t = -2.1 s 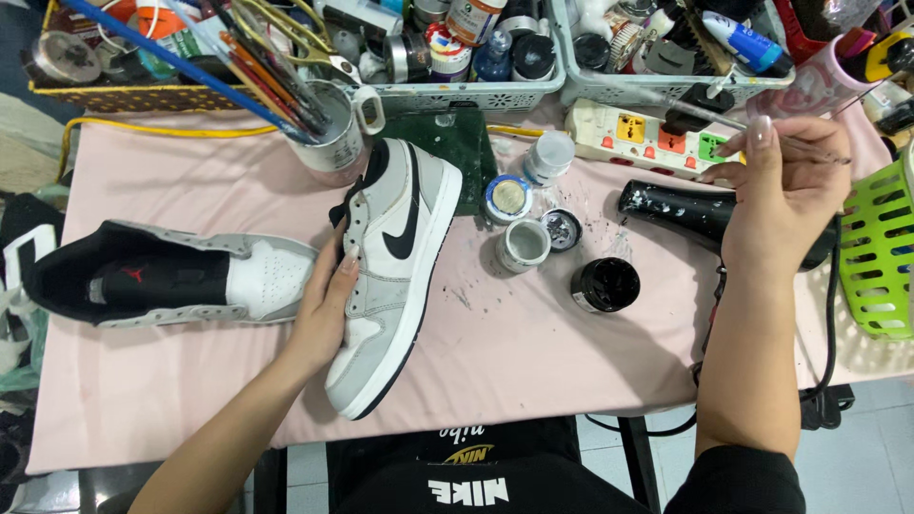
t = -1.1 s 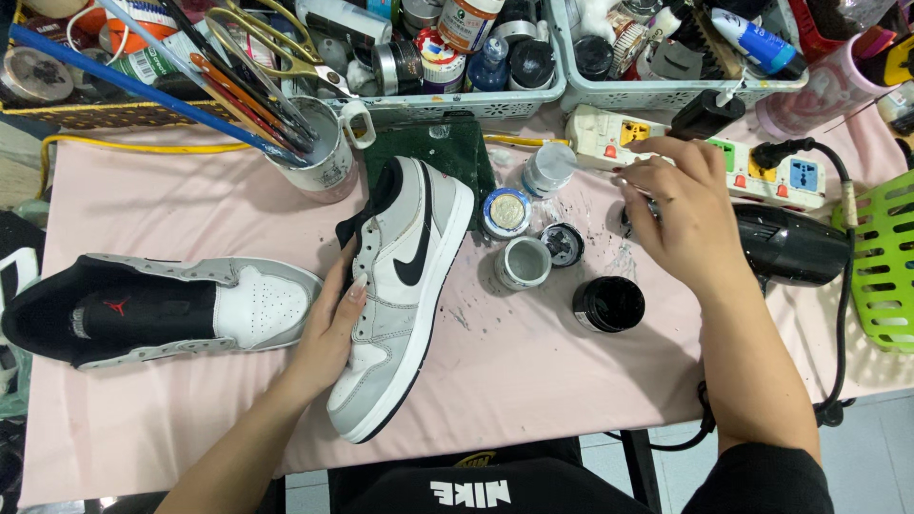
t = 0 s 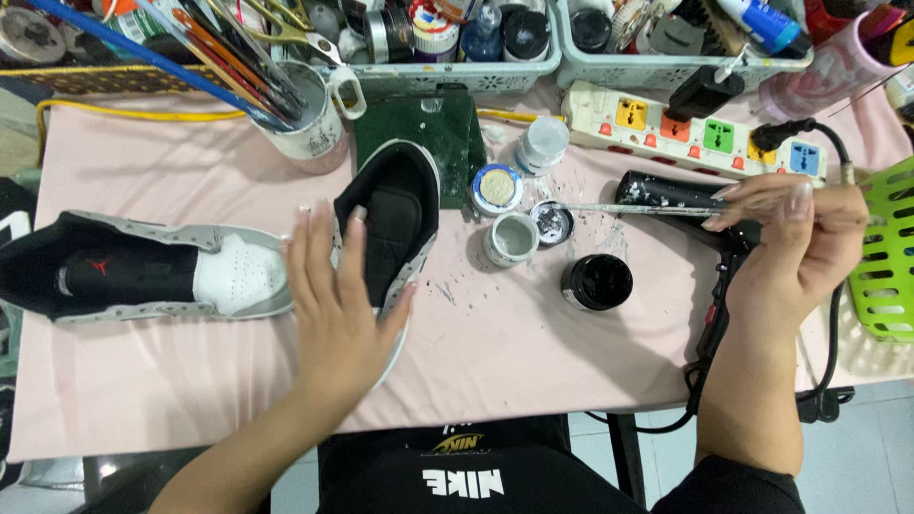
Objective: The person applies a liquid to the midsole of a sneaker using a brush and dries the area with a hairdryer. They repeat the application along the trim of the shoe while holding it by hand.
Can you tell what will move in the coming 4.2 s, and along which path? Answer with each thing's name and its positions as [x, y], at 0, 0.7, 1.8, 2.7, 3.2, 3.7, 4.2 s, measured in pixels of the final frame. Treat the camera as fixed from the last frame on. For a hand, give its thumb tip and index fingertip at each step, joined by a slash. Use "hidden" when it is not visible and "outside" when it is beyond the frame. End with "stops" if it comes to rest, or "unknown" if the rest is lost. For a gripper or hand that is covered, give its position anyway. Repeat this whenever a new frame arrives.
grey, white and black sneaker: [386, 257] [367, 279] stops
long silver paintbrush: [685, 211] [740, 189] [700, 232] [554, 407] [556, 403] [564, 389] [578, 392]
open jar of grey paint: [510, 241] [513, 240] [508, 260] [488, 303] [490, 304] stops
left hand: [410, 287]/[352, 226] [524, 265]/[480, 196] [518, 290]/[487, 229] [503, 326]/[468, 273] [501, 325]/[474, 271] [499, 316]/[478, 269] [501, 317]/[482, 272]
right hand: [802, 195]/[785, 213] [715, 167]/[708, 182] [812, 200]/[780, 237] [550, 420]/[567, 411] [546, 416]/[559, 406] [547, 400]/[572, 404] [555, 392]/[575, 394]

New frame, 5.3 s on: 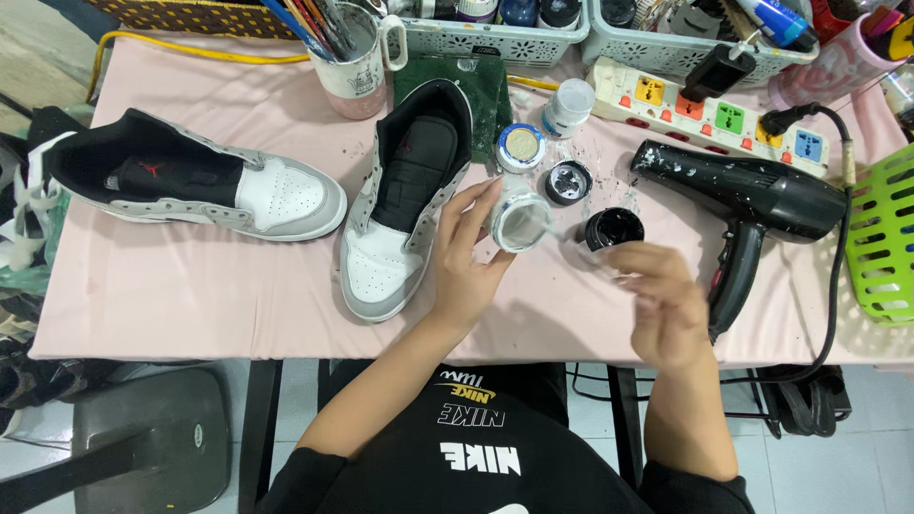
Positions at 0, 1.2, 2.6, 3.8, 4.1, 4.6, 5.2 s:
grey, white and black sneaker: [403, 201] [403, 201] [403, 201] [397, 175] [391, 172] [410, 181] [433, 192]
long silver paintbrush: [614, 264] [654, 251] [684, 200] [536, 256] [516, 237] [626, 244] [692, 276]
left hand: [521, 243]/[501, 185] [506, 239]/[505, 186] [395, 198]/[401, 192] [387, 152]/[380, 158] [389, 151]/[384, 157] [449, 158]/[433, 163] [394, 207]/[374, 187]
right hand: [641, 288]/[632, 277] [738, 250]/[718, 257] [711, 238]/[708, 218] [529, 246]/[538, 250] [503, 225]/[516, 235] [642, 229]/[637, 257] [715, 280]/[702, 286]

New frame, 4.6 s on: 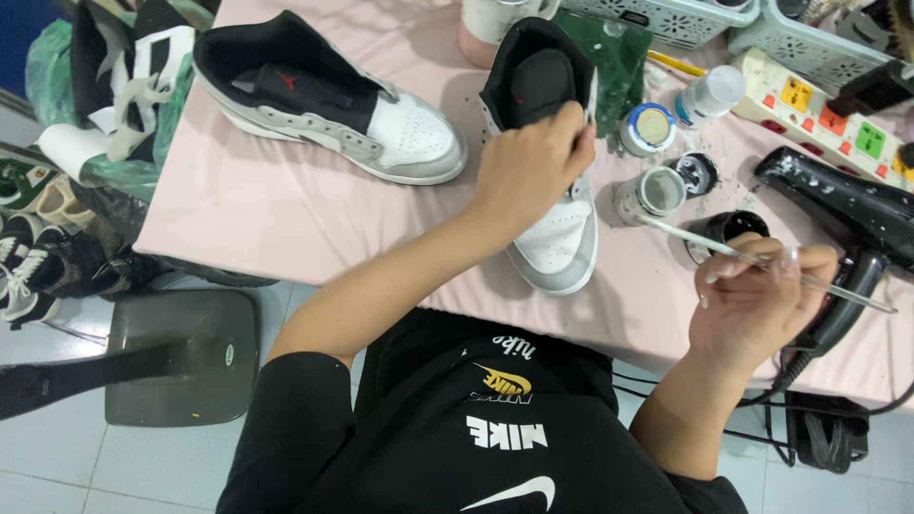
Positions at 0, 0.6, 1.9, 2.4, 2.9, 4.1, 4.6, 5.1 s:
grey, white and black sneaker: [543, 150] [553, 166] [590, 117] [462, 115] [438, 123] [426, 130] [438, 126] [460, 121]
long silver paintbrush: [764, 263] [817, 308] [865, 300] [795, 310] [746, 315] [736, 296] [739, 294] [762, 304]
left hand: [591, 132]/[570, 135] [509, 173]/[482, 147] [528, 136]/[510, 100] [421, 150]/[387, 112] [432, 177]/[376, 151] [453, 201]/[378, 182] [448, 210]/[399, 176] [404, 211]/[419, 143]
right hand: [791, 251]/[771, 278] [846, 319]/[825, 322] [879, 348]/[847, 325] [830, 319]/[800, 317] [758, 299]/[752, 310] [754, 280]/[748, 292] [768, 282]/[747, 294] [803, 302]/[773, 310]

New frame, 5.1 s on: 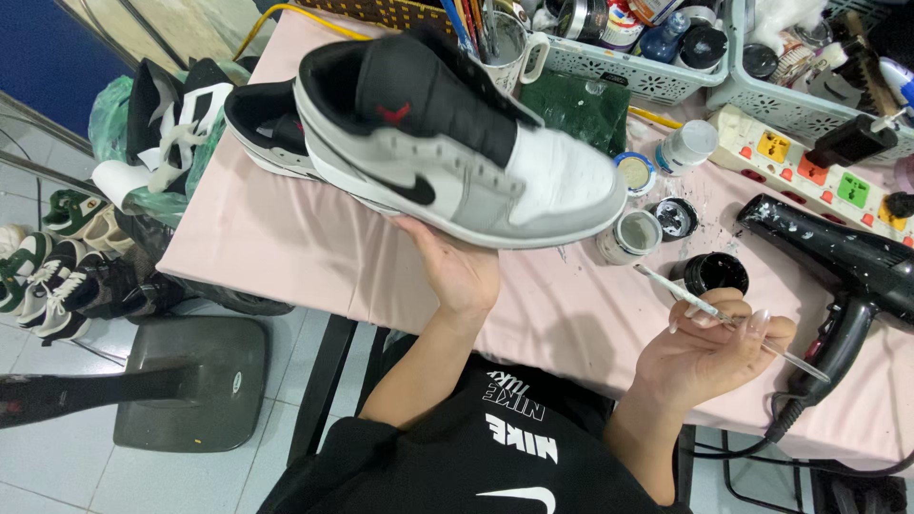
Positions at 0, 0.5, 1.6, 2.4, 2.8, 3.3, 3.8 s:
grey, white and black sneaker: [450, 150] [460, 162] [460, 177] [462, 183] stops
long silver paintbrush: [731, 323] [734, 317] [698, 312] [683, 310] [689, 313] [685, 315] [698, 313]
left hand: [400, 227]/[419, 172] [453, 213]/[458, 179] [439, 232]/[452, 193] [444, 238]/[463, 195] [447, 243]/[459, 199] stops
right hand: [767, 319]/[743, 329] [765, 321]/[752, 309] [686, 295]/[701, 303] [664, 288]/[684, 299] [669, 292]/[694, 299] [665, 289]/[686, 300] [677, 288]/[700, 299]

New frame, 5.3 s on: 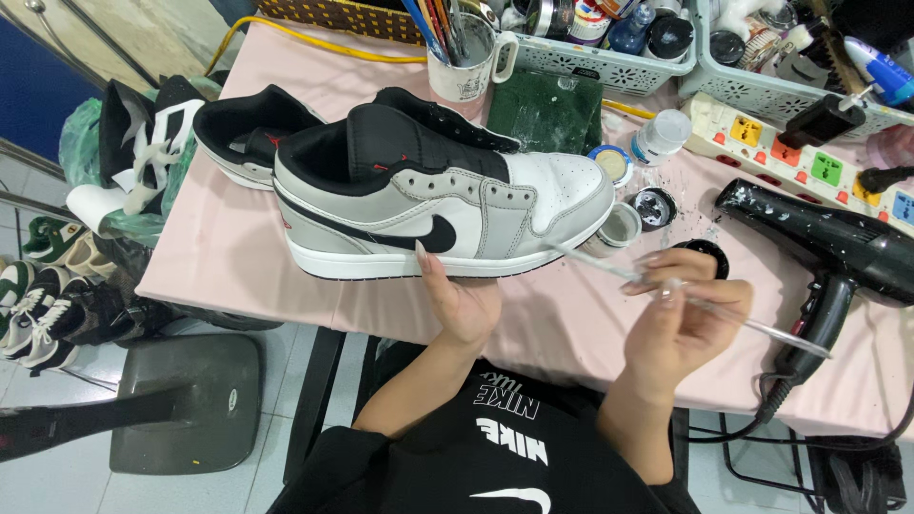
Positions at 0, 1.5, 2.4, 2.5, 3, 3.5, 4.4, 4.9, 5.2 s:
grey, white and black sneaker: [436, 193] [425, 202] [423, 202] [421, 202] [416, 202] [412, 193] [420, 188] stops
long silver paintbrush: [685, 296] [690, 328] [666, 322] [665, 331] [675, 320] [707, 309] [676, 321] [719, 307] [711, 307]
left hand: [425, 256]/[440, 204] [434, 271]/[439, 221] [432, 272]/[438, 223] [429, 271]/[441, 223] [416, 273]/[426, 217] [403, 266]/[413, 215] [400, 259]/[411, 208] stops
right hand: [670, 280]/[693, 281] [669, 295]/[690, 306] [647, 296]/[670, 307] [640, 300]/[663, 309] [660, 294]/[680, 304] [676, 277]/[706, 283] [642, 291]/[669, 291] [686, 276]/[713, 284] [677, 276]/[703, 282]

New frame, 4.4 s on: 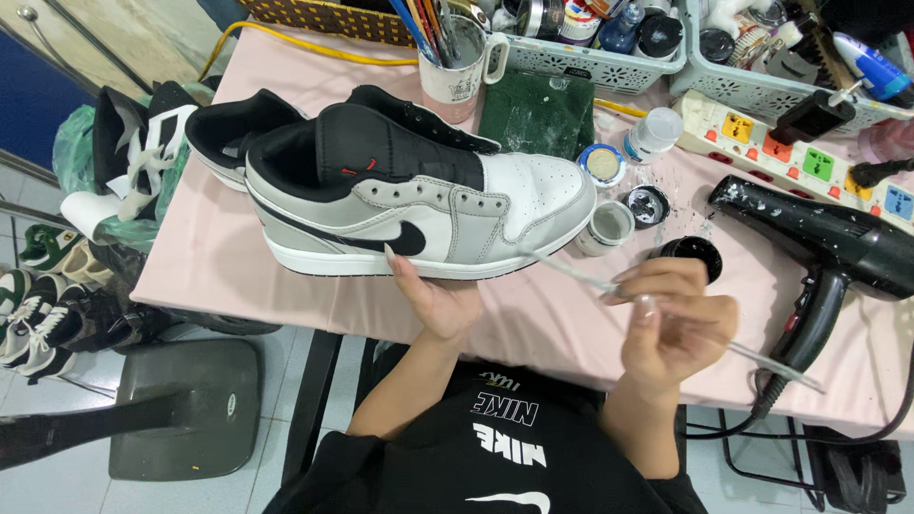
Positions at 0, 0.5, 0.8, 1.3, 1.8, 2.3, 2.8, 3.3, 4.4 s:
long silver paintbrush: [671, 318] [714, 304] [706, 304] [714, 306] [708, 304] [703, 315] [698, 320] [718, 315] [682, 323]
right hand: [637, 290]/[663, 289] [681, 273]/[708, 281] [671, 274]/[697, 279] [677, 278]/[700, 288] [671, 272]/[695, 287] [671, 279]/[695, 291] [662, 288]/[690, 294] [676, 281]/[702, 289] [651, 299]/[678, 296]

